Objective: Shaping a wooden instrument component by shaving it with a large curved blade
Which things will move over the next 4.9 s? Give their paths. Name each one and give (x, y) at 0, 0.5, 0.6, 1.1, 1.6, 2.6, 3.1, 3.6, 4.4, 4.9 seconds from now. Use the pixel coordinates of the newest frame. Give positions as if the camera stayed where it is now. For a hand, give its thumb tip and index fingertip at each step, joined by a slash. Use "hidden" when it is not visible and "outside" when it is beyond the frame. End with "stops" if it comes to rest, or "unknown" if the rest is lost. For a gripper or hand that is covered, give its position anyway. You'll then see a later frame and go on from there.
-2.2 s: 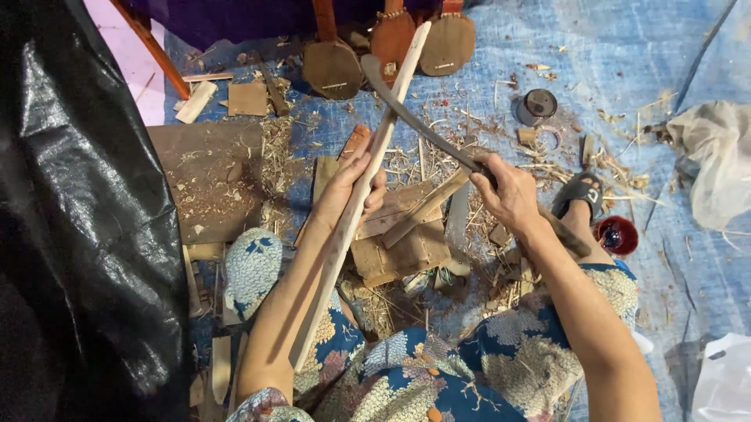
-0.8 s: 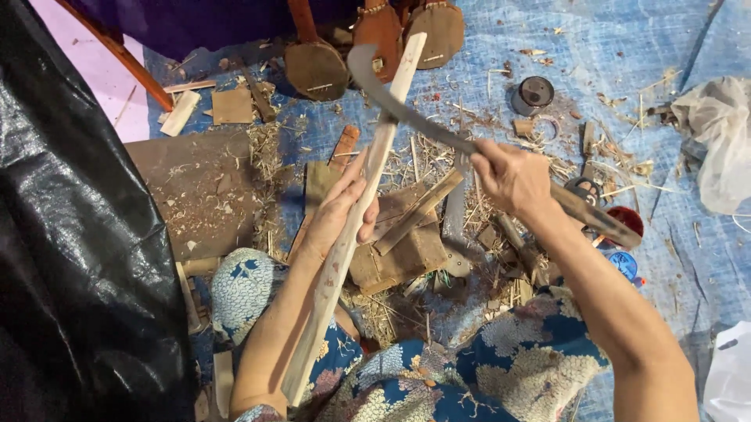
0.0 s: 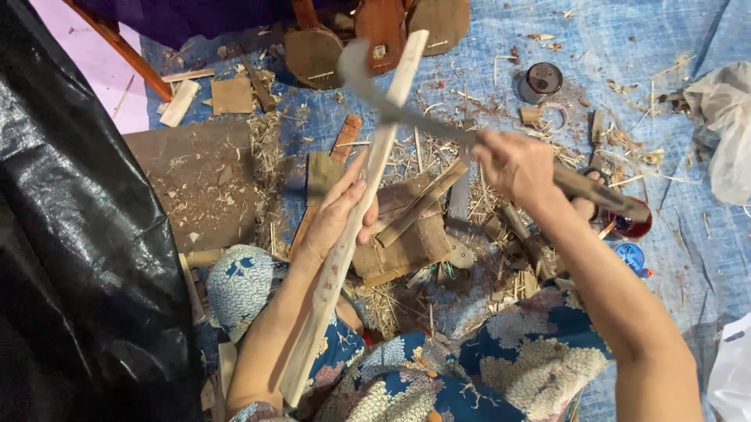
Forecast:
long pale wooden slat: (354, 219) (354, 221) (344, 219) (345, 213) (347, 221) (348, 209) (353, 224) (368, 215) (409, 247) (352, 221)
curved blade with wooden handle: (475, 140) (458, 162) (449, 184) (449, 186) (472, 147) (452, 183) (484, 130) (537, 107) (562, 113) (518, 124)
left hand: (363, 183)/(370, 151) (359, 176)/(373, 170) (349, 174)/(360, 189) (349, 175)/(363, 182) (355, 173)/(362, 194) (346, 173)/(362, 192) (355, 187)/(377, 169) (370, 197)/(380, 169) (409, 239)/(422, 202) (357, 187)/(379, 160)
right hand: (476, 143)/(480, 136) (459, 165)/(463, 158) (451, 186)/(454, 175) (453, 186)/(456, 173) (468, 161)/(470, 152) (458, 182)/(459, 166) (477, 144)/(480, 135) (532, 110)/(542, 115) (542, 105)/(543, 127) (499, 118)/(496, 128)

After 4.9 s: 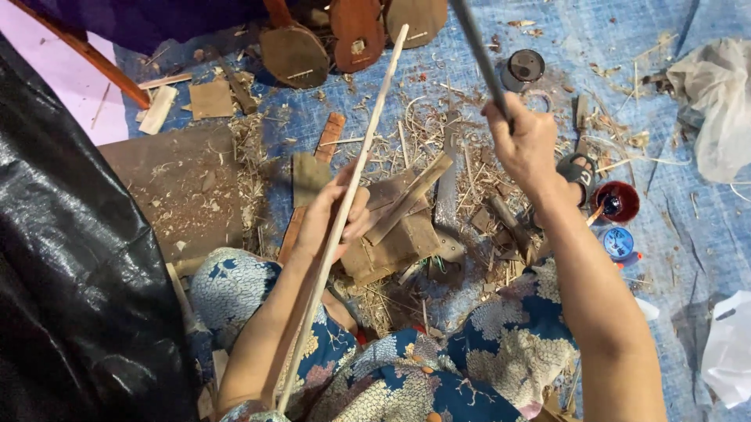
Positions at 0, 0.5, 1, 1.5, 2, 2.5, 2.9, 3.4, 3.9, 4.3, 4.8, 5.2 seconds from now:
long pale wooden slat: (341, 217) (329, 227) (335, 230) (337, 228) (340, 229) (340, 228) (345, 229) (344, 229) (347, 229) (347, 232) (354, 233) (340, 220)
curved blade with wooden handle: (505, 109) (450, 145) (427, 199) (435, 179) (436, 168) (439, 169) (437, 183) (439, 165) (443, 162) (445, 164) (485, 124) (434, 175)
left hand: (344, 182)/(365, 154) (329, 155)/(343, 197) (346, 166)/(346, 189) (345, 166)/(347, 196) (351, 169)/(356, 197) (350, 175)/(369, 160) (354, 180)/(368, 172) (350, 175)/(359, 180) (353, 180)/(367, 162) (355, 180)/(371, 160) (361, 185)/(379, 165) (353, 170)/(369, 154)
right hand: (486, 104)/(483, 114) (452, 146)/(444, 139) (426, 189)/(428, 189) (428, 174)/(432, 175) (438, 164)/(437, 166) (436, 161)/(439, 163) (438, 167)/(442, 173) (438, 164)/(435, 163) (448, 158)/(447, 155) (451, 157)/(449, 153) (482, 127)/(485, 128) (435, 171)/(435, 172)

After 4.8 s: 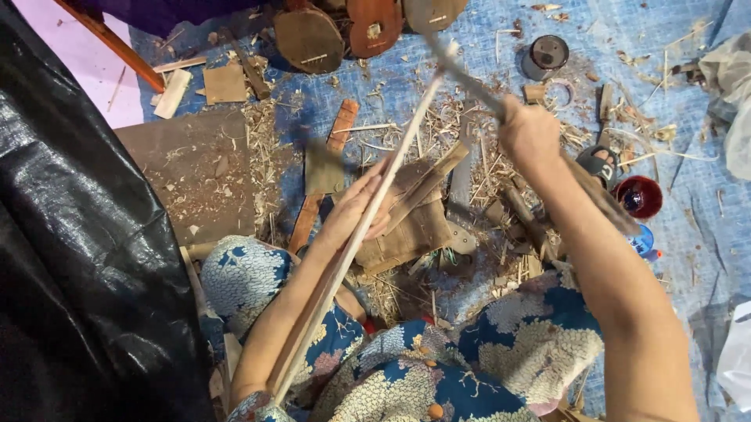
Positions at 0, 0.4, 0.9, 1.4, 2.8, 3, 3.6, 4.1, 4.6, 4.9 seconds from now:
long pale wooden slat: (365, 223) (351, 209) (346, 213) (358, 210) (358, 190) (357, 192) (358, 216) (352, 221) (352, 208) (353, 209)
curved blade with wooden handle: (505, 113) (449, 165) (436, 195) (467, 141) (521, 108) (520, 109) (465, 150) (451, 166) (445, 171) (438, 189)
left hand: (374, 174)/(393, 153) (366, 158)/(383, 141) (357, 161)/(374, 147) (367, 159)/(383, 160) (344, 149)/(381, 171) (342, 145)/(382, 173) (353, 150)/(389, 146) (354, 166)/(367, 159) (353, 152)/(371, 142) (357, 156)/(365, 150)
right hand: (502, 116)/(505, 117) (450, 161)/(450, 162) (439, 181)/(434, 175) (468, 144)/(468, 143) (516, 102)/(521, 115) (512, 108)/(519, 117) (468, 150)/(467, 152) (451, 174)/(446, 165) (448, 171)/(443, 162) (441, 175)/(438, 170)

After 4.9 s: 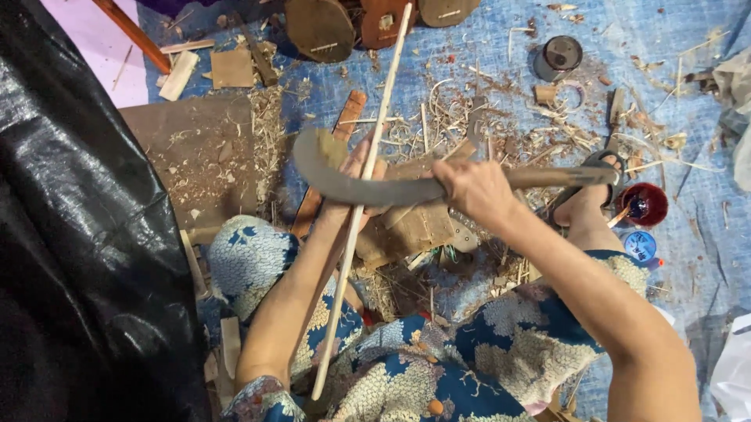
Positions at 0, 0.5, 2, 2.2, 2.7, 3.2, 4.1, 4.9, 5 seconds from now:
long pale wooden slat: (359, 204) (362, 213) (365, 202) (363, 206) (370, 206) (373, 207) (378, 217) (365, 193) (367, 193)
curved blade with wooden handle: (444, 188) (474, 142) (450, 169) (454, 161) (454, 161) (464, 150) (483, 113) (509, 118) (508, 118)
left hand: (365, 151)/(373, 144) (368, 157)/(388, 153) (371, 165)/(377, 145) (367, 160)/(377, 151) (374, 151)/(382, 135) (380, 154)/(380, 133) (379, 165)/(388, 143) (351, 147)/(397, 173) (356, 150)/(399, 165)
right hand: (448, 174)/(445, 169) (469, 147)/(469, 143) (454, 161)/(450, 151) (452, 156)/(448, 150) (451, 154)/(451, 151) (461, 150)/(465, 146) (482, 120)/(482, 119) (505, 116)/(509, 121) (503, 117)/(508, 122)

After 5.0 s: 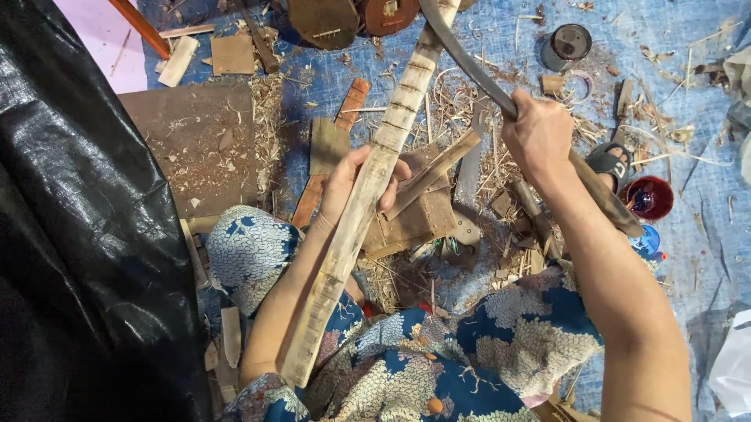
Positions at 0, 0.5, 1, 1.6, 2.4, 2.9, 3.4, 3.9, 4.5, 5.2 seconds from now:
long pale wooden slat: (370, 185) (367, 190) (360, 202) (366, 196) (364, 204) (346, 202) (335, 190) (357, 125) (360, 151) (373, 167)
curved blade with wooden handle: (515, 110) (513, 113) (494, 121) (458, 159) (476, 135) (523, 104) (521, 100) (517, 98) (457, 139) (448, 157)
left hand: (360, 141)/(402, 157) (374, 150)/(395, 128) (367, 143)/(386, 128) (371, 145)/(385, 121) (371, 154)/(383, 142) (345, 136)/(391, 120) (329, 106)/(366, 98) (332, 48)/(351, 53) (354, 65)/(367, 84) (379, 82)/(384, 65)
right hand: (510, 109)/(515, 115) (510, 112)/(513, 114) (491, 121)/(495, 124) (461, 154)/(458, 155) (474, 140)/(476, 134) (522, 106)/(524, 102) (517, 87)/(523, 102) (518, 86)/(517, 97) (454, 136)/(451, 135) (448, 151)/(445, 146)

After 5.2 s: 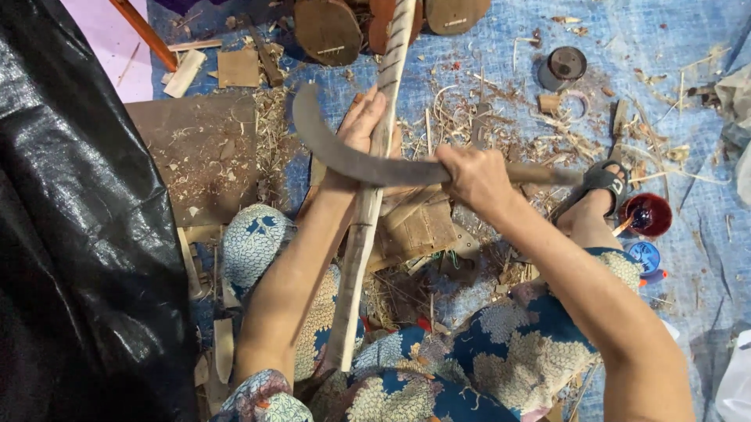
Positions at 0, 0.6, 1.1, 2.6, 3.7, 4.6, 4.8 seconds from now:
long pale wooden slat: (372, 182) (370, 181) (372, 185) (360, 161) (384, 188) (373, 196) (376, 195)
curved blade with wooden handle: (445, 173) (450, 166) (478, 115) (435, 173) (463, 138) (548, 92) (548, 93)
left hand: (379, 100)/(384, 84) (384, 99)/(376, 89) (379, 113)/(384, 98) (344, 87)/(363, 99) (386, 124)/(399, 137) (367, 163)/(386, 132) (367, 162)/(388, 138)
right hand: (445, 168)/(442, 163) (456, 157)/(450, 151) (472, 118)/(471, 116) (422, 161)/(437, 169) (462, 139)/(463, 134) (537, 79)/(544, 105) (535, 79)/(543, 104)

